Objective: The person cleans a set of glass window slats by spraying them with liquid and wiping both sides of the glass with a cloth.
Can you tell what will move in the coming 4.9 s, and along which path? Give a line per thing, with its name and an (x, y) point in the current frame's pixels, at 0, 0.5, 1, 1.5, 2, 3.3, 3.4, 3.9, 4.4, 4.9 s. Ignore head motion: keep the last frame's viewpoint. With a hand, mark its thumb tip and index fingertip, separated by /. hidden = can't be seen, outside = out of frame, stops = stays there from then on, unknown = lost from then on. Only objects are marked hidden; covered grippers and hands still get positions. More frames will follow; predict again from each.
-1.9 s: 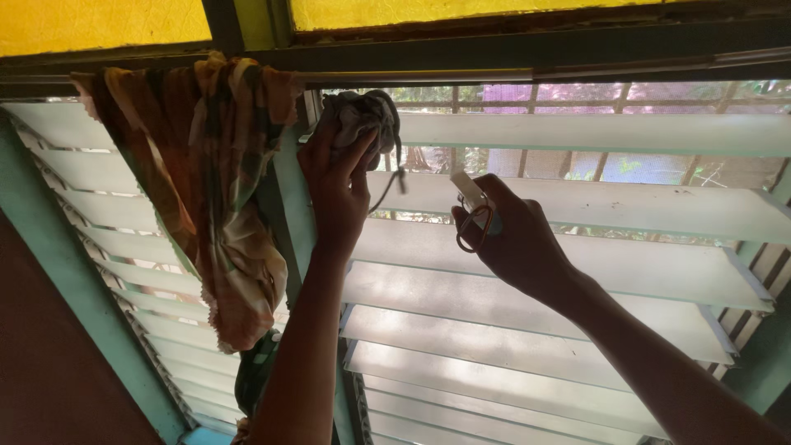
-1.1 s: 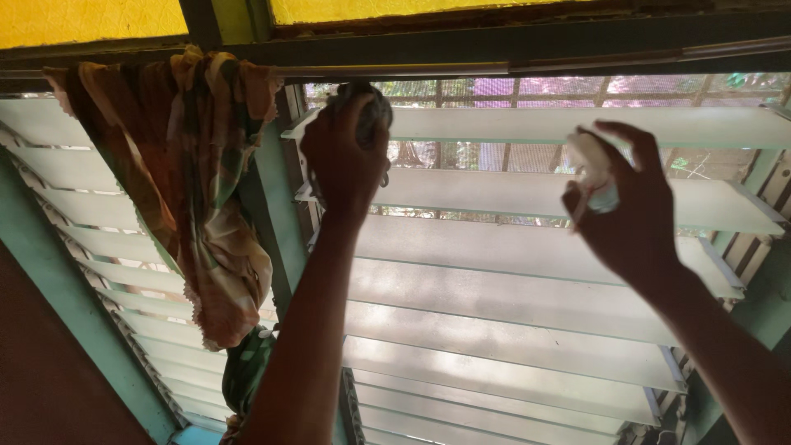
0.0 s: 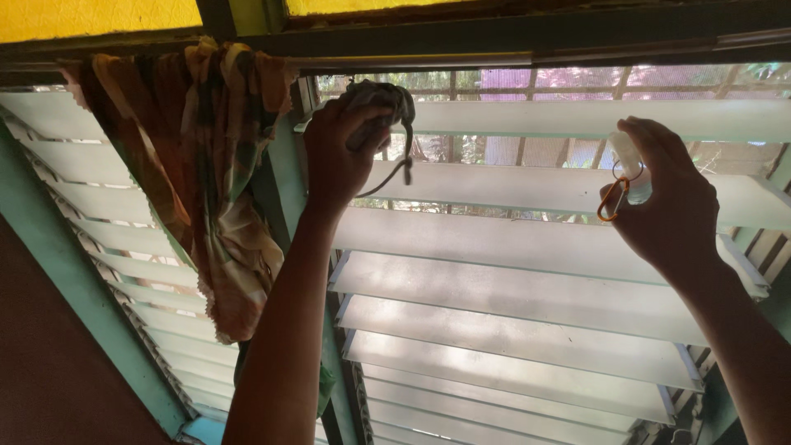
gray cloth with drawstring: (374, 114) (346, 108) (331, 105) (347, 99) (551, 110) (380, 112) (419, 113) (583, 120) (744, 123) (588, 108)
small spray bottle with orange carabiner: (633, 173) (641, 175) (712, 192) (724, 198) (719, 200) (738, 206) (753, 208) (778, 219) stops
left hand: (391, 129)/(385, 109) (360, 110)/(353, 94) (352, 101)/(340, 91) (363, 110)/(355, 85) (588, 115)/(599, 96) (405, 109)/(399, 102) (442, 106)/(438, 109) (638, 118)/(622, 97) outside (610, 112)/(613, 102)
right hand: (612, 187)/(624, 123) (621, 192)/(631, 125) (695, 214)/(740, 122) (697, 217)/(747, 126) (702, 218)/(748, 127) (726, 230)/(766, 134) (733, 230)/(787, 135) (749, 239)/outside (717, 227)/(772, 193) (755, 239)/outside

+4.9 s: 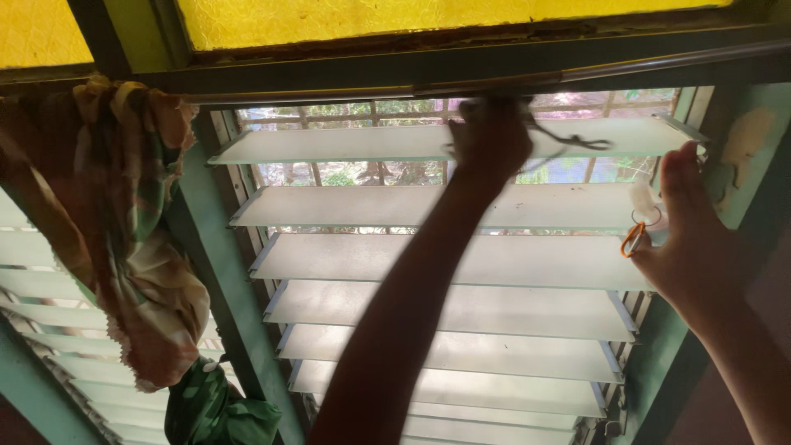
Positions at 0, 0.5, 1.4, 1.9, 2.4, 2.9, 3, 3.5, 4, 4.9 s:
gray cloth with drawstring: (497, 121) (242, 133) (400, 139) (575, 131) (611, 124) (556, 124) (505, 127) (255, 138) (321, 143) (577, 221)
small spray bottle with orange carabiner: (650, 219) (648, 218) (651, 214) (653, 215) (655, 214) (654, 219) (654, 221) (652, 221) (655, 218) (660, 265)
left hand: (516, 124)/(518, 115) (247, 141)/(256, 129) (443, 120)/(445, 115) (630, 135)/(630, 122) (676, 142)/(664, 103) (571, 122)/(561, 109) (520, 121)/(512, 114) (274, 148)/(270, 141) (342, 155)/(335, 132) (555, 205)/(548, 186)
right hand: (639, 233)/(672, 151) (638, 236)/(669, 153) (644, 236)/(673, 151) (652, 241)/(673, 146) (656, 248)/(665, 159) (654, 242)/(672, 151) (657, 242)/(672, 157) (658, 242)/(673, 157) (653, 245)/(674, 157) (639, 289)/(656, 220)

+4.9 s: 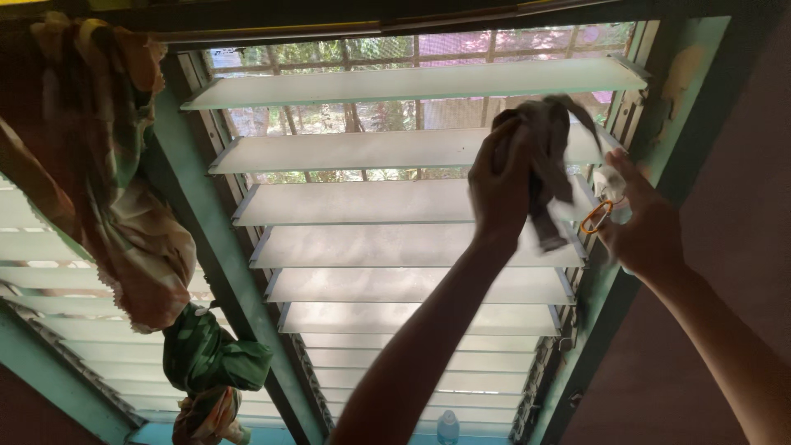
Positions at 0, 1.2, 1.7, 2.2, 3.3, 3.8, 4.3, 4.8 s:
gray cloth with drawstring: (541, 155) (533, 114) (269, 122) (303, 115) (587, 114) (357, 113) (233, 132) (363, 113)
small spray bottle with orange carabiner: (612, 195) (643, 133) (645, 135) (642, 136) (642, 137) (646, 137) stops
left hand: (521, 139)/(516, 122) (496, 77)/(507, 93) (257, 75)/(271, 89) (271, 89)/(287, 97) (552, 96)/(578, 77) (330, 100)/(340, 95) (183, 107)/(203, 86) (343, 107)/(348, 120)
right hand: (592, 218)/(611, 153) (637, 169)/(638, 81) (642, 170)/(641, 83) (642, 168)/(641, 75) (635, 168)/(638, 80) (650, 176)/(642, 80) (646, 169)/(645, 80) (639, 167)/(645, 78)

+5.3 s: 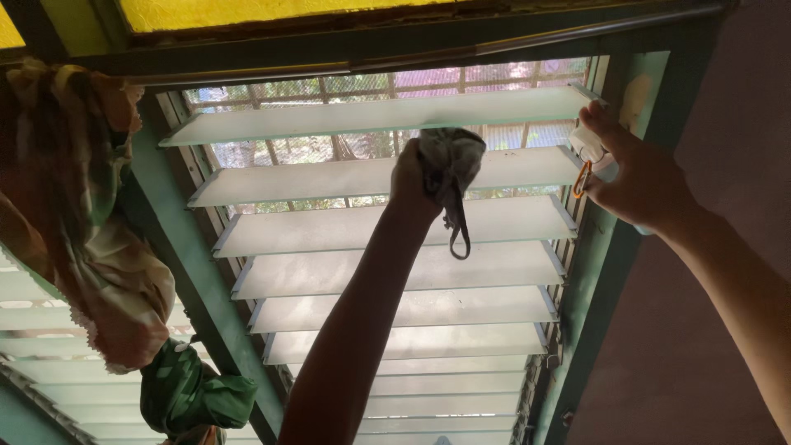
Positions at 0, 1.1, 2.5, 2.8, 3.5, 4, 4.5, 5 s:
gray cloth with drawstring: (450, 163) (360, 184) (307, 190) (306, 193) (418, 172) stops
small spray bottle with orange carabiner: (596, 156) (598, 219) (521, 192) (483, 202) (528, 216) (531, 213) (549, 214) (550, 217)
left hand: (421, 138)/(443, 133) (338, 160)/(347, 143) (294, 170)/(296, 154) (297, 172)/(298, 154) (442, 197)/(447, 156) (442, 190)/(442, 159) (431, 191)/(430, 162) (433, 200)/(430, 164)
right hand: (589, 187)/(586, 105) (568, 215)/(578, 206) (493, 196)/(500, 185) (452, 205)/(464, 200) (517, 230)/(533, 175) (528, 232)/(534, 175) (546, 235)/(551, 175) (550, 237)/(555, 173)

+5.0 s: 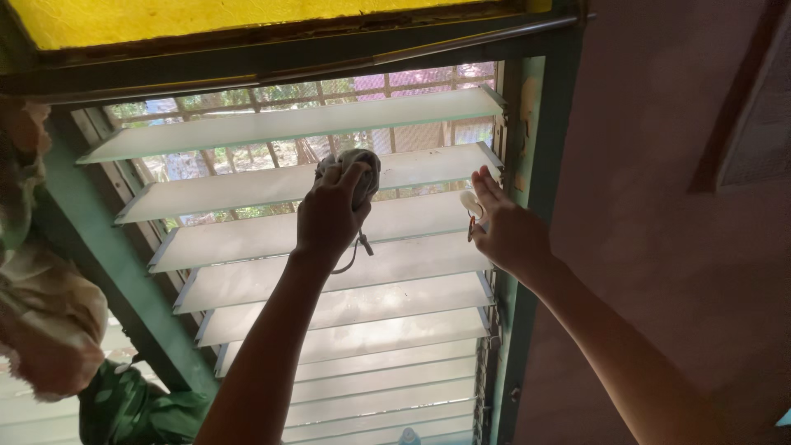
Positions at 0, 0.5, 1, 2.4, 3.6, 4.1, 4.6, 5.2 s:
gray cloth with drawstring: (350, 177) (346, 173) (347, 169) (277, 169) (393, 159) (445, 148) (471, 142) (466, 143)
left hand: (368, 201)/(362, 167) (367, 196)/(361, 164) (368, 186)/(357, 156) (297, 164)/(289, 153) (417, 153)/(416, 149) (477, 138)/(474, 142) (475, 143)/(488, 139) (482, 151)/(483, 139)

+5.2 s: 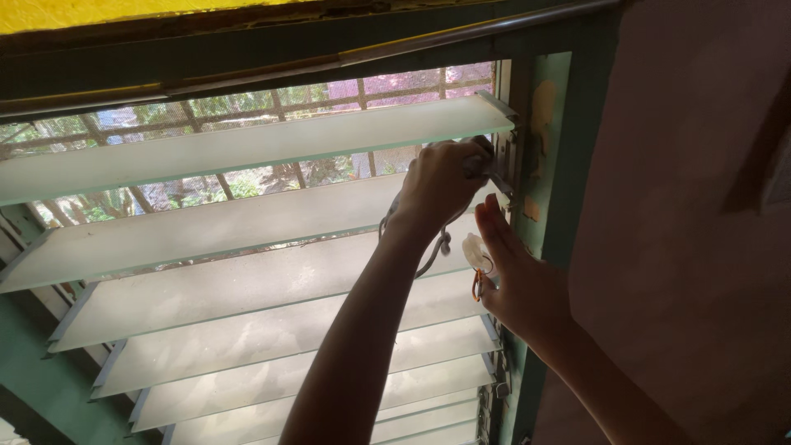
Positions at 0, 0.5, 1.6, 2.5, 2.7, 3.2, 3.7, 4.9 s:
gray cloth with drawstring: (467, 163) (352, 175) (51, 237) outside outside (89, 266) outside (131, 255)
small spray bottle with orange carabiner: (480, 258) (482, 259) (480, 259) (481, 260) (479, 260) (452, 268) (231, 307) (315, 275)
left hand: (488, 172)/(488, 157) (372, 182)/(368, 167) (70, 234)/(57, 222) (27, 266)/(26, 247) (31, 251)/(27, 231) (119, 248)/(89, 222) (10, 282)/outside (167, 244)/(153, 206)
right hand: (485, 279)/(482, 203) (485, 278)/(481, 204) (488, 281)/(477, 207) (482, 280)/(480, 206) (483, 281)/(480, 205) (437, 282)/(427, 231) (174, 320)/(190, 327) (309, 291)/(307, 226)

